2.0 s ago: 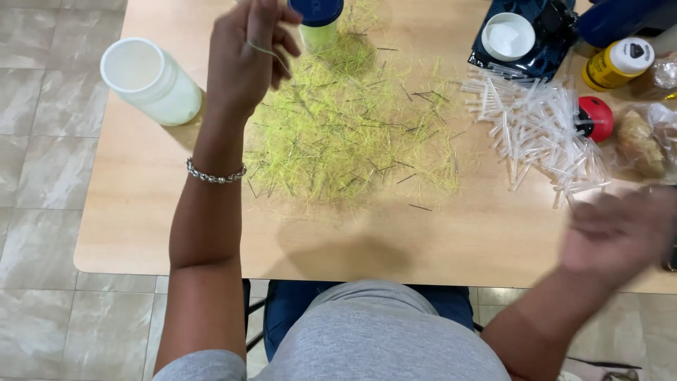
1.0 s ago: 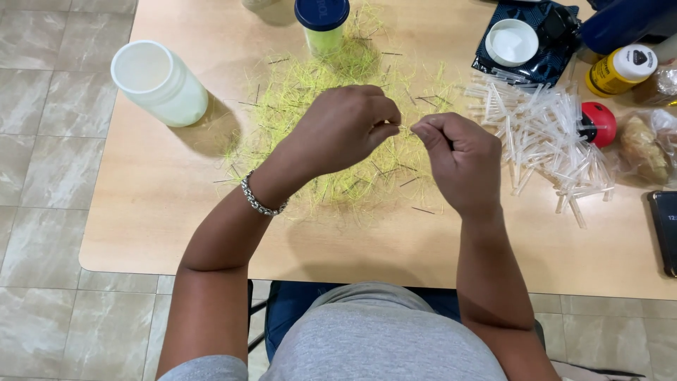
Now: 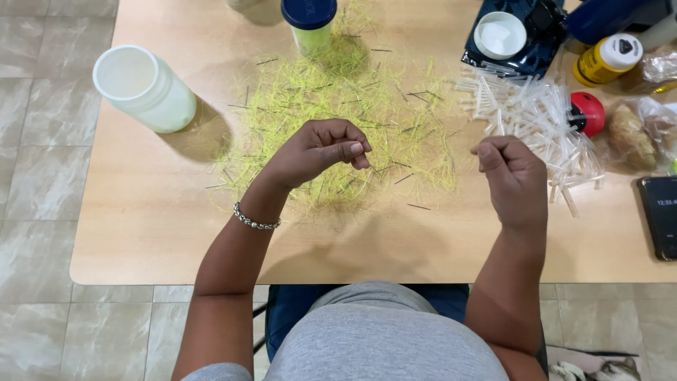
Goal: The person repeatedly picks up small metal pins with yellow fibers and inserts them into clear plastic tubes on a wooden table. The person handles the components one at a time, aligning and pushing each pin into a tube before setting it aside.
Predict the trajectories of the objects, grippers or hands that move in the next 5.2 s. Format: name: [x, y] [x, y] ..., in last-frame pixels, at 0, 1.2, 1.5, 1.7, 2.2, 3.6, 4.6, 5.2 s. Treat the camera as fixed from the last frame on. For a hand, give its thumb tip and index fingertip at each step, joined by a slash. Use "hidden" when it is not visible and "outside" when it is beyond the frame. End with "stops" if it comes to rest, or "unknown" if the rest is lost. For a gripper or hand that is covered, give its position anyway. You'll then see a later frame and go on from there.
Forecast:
metal pin with yellow thread: [370, 161] [432, 199] [437, 196] [432, 202] [422, 195] [292, 71] [428, 217] [420, 201]
left hand: [363, 149]/[370, 150] [430, 208]/[438, 210] [427, 199]/[439, 203] [427, 204]/[437, 207] [418, 190]/[430, 177] [283, 73]/[289, 62] [417, 234]/[433, 225] [414, 221]/[433, 198]
right hand: [483, 141]/[477, 155] [445, 196]/[436, 193] [451, 193]/[448, 187] [445, 193]/[438, 191] [442, 196]/[436, 194] outside [435, 214]/[435, 205] [434, 205]/[429, 197]

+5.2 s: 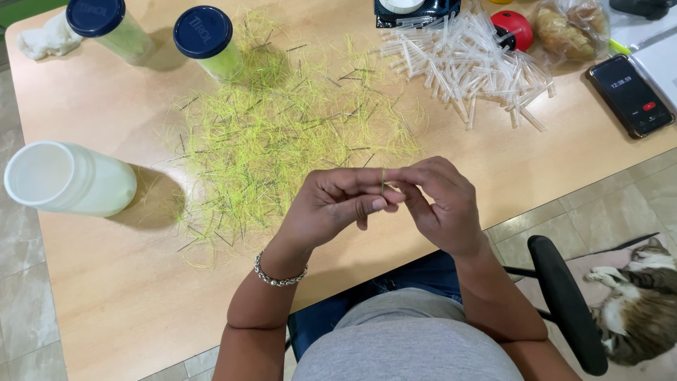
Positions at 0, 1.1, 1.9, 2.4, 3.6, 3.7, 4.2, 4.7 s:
metal pin with yellow thread: [384, 182] [229, 97] [406, 197] [404, 194] [322, 196] [330, 196] [284, 195] [134, 219]
left hand: [386, 204]/[395, 173] [225, 104]/[231, 93] [409, 216]/[415, 196] [401, 211]/[412, 194] [332, 206]/[321, 183] [334, 209]/[331, 191] [279, 213]/[285, 191] [131, 229]/[134, 215]
right hand: [400, 179]/[391, 174] outside [414, 195]/[405, 190] [414, 195]/[403, 182] [342, 209]/[337, 213] [347, 211]/[343, 216] [412, 182]/[407, 190] [460, 52]/[461, 47]

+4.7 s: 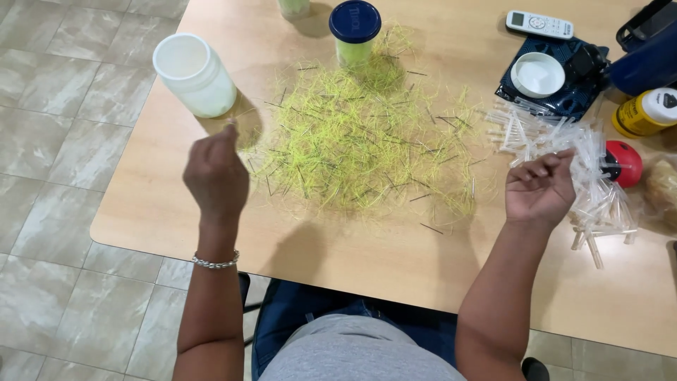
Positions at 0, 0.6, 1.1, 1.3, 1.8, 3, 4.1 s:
metal pin with yellow thread: [231, 128] [384, 195] [401, 202] [397, 198] [400, 191] [393, 194] [408, 212]
left hand: [223, 134]/[232, 125] [386, 198]/[394, 199] [391, 214]/[399, 207] [397, 207]/[403, 192] [390, 197]/[398, 196] [388, 208]/[394, 192] [399, 224]/[408, 215]
right hand: [566, 154]/[570, 151] [395, 200]/[382, 193] [405, 192]/[398, 189] [396, 206]/[395, 195] [395, 207]/[396, 218] [406, 208]/[400, 183] [410, 210]/[409, 205]

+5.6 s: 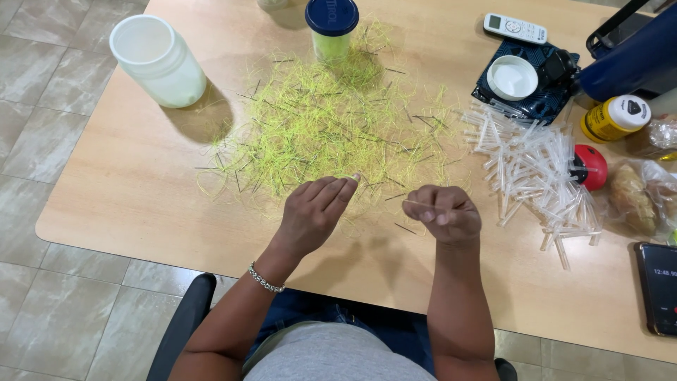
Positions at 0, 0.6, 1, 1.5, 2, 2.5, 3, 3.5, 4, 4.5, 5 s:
metal pin with yellow thread: [357, 181] [367, 190] [374, 204] [382, 204] [368, 189] [378, 194] [376, 192] [373, 200] [376, 200] stops
left hand: [344, 192]/[357, 180] [361, 204]/[361, 188] [370, 212]/[375, 198] [377, 219]/[384, 204] [371, 197]/[368, 174] [360, 201]/[377, 192] [368, 205]/[375, 191] [374, 212]/[378, 198] stops
right hand: [443, 219]/[442, 225] [385, 205]/[378, 186] [374, 208]/[373, 195] [389, 195]/[386, 193] [370, 207]/[370, 205] [381, 200]/[383, 200] [394, 191]/[394, 183] [373, 202]/[375, 192] [377, 201]/[373, 193] [389, 188]/[391, 182] [404, 179]/[406, 179]

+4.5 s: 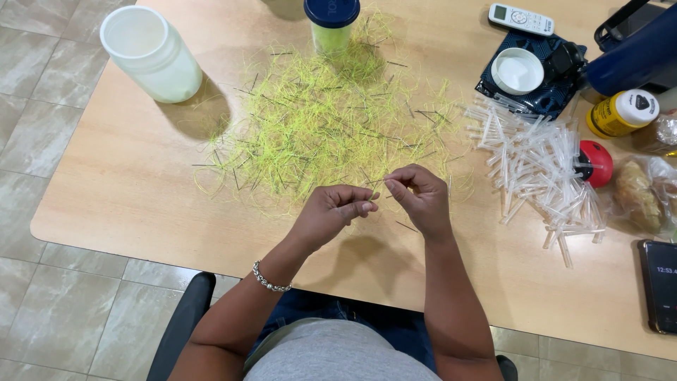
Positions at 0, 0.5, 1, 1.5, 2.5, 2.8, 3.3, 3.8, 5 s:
metal pin with yellow thread: [374, 193] [376, 191] [371, 186] [368, 185] [365, 190] [369, 194] [373, 213] [369, 217] [394, 173]
left hand: [371, 206]/[374, 194] [368, 203]/[371, 192] [367, 192]/[367, 183] [365, 185]/[364, 174] [361, 186]/[357, 170] [366, 194]/[360, 165] [371, 221]/[373, 187] [373, 224]/[375, 192] [389, 175]/[389, 175]
right hand: [387, 182]/[389, 176] [402, 173]/[404, 173] [375, 185]/[378, 181] [368, 188]/[369, 187] [367, 193]/[368, 195] [370, 194]/[378, 168] [371, 223]/[368, 206] [369, 225]/[369, 215] [398, 173]/[402, 172]

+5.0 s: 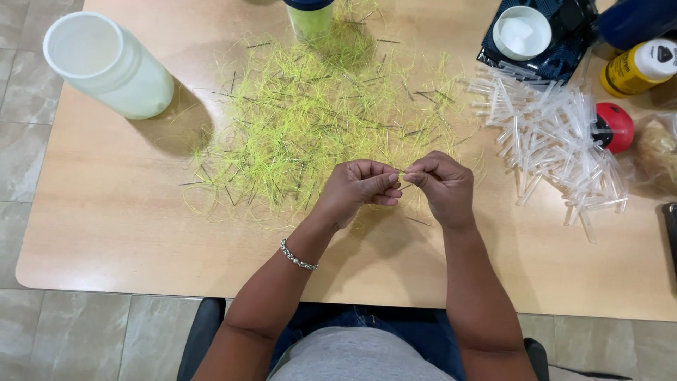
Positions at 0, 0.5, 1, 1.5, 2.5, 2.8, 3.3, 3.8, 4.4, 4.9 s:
metal pin with yellow thread: [401, 174] [394, 172] [376, 185] [428, 222] [559, 217] [555, 217] [538, 221] [492, 235] [475, 237] [460, 233]
clear plastic tube: [521, 182] [521, 182] [521, 182] [521, 182] [534, 176] [530, 188] [519, 218] [478, 228] [471, 237] [462, 235]
left hand: [396, 177]/[396, 175] [387, 176]/[385, 176] [383, 186]/[388, 188] [429, 227]/[426, 222] [531, 189]/[513, 184] [518, 185]/[501, 181] [485, 211]/[502, 208] [447, 213]/[465, 217] [465, 237]/[472, 237] [451, 238]/[454, 234]
right hand: [405, 172]/[409, 171] [399, 176]/[403, 169] [380, 198]/[384, 186] [445, 228]/[447, 229] [568, 216]/[563, 218] [562, 216]/[559, 217] [552, 221]/[545, 222] [503, 235]/[498, 236] [486, 235]/[484, 235] [474, 234]/[471, 237]

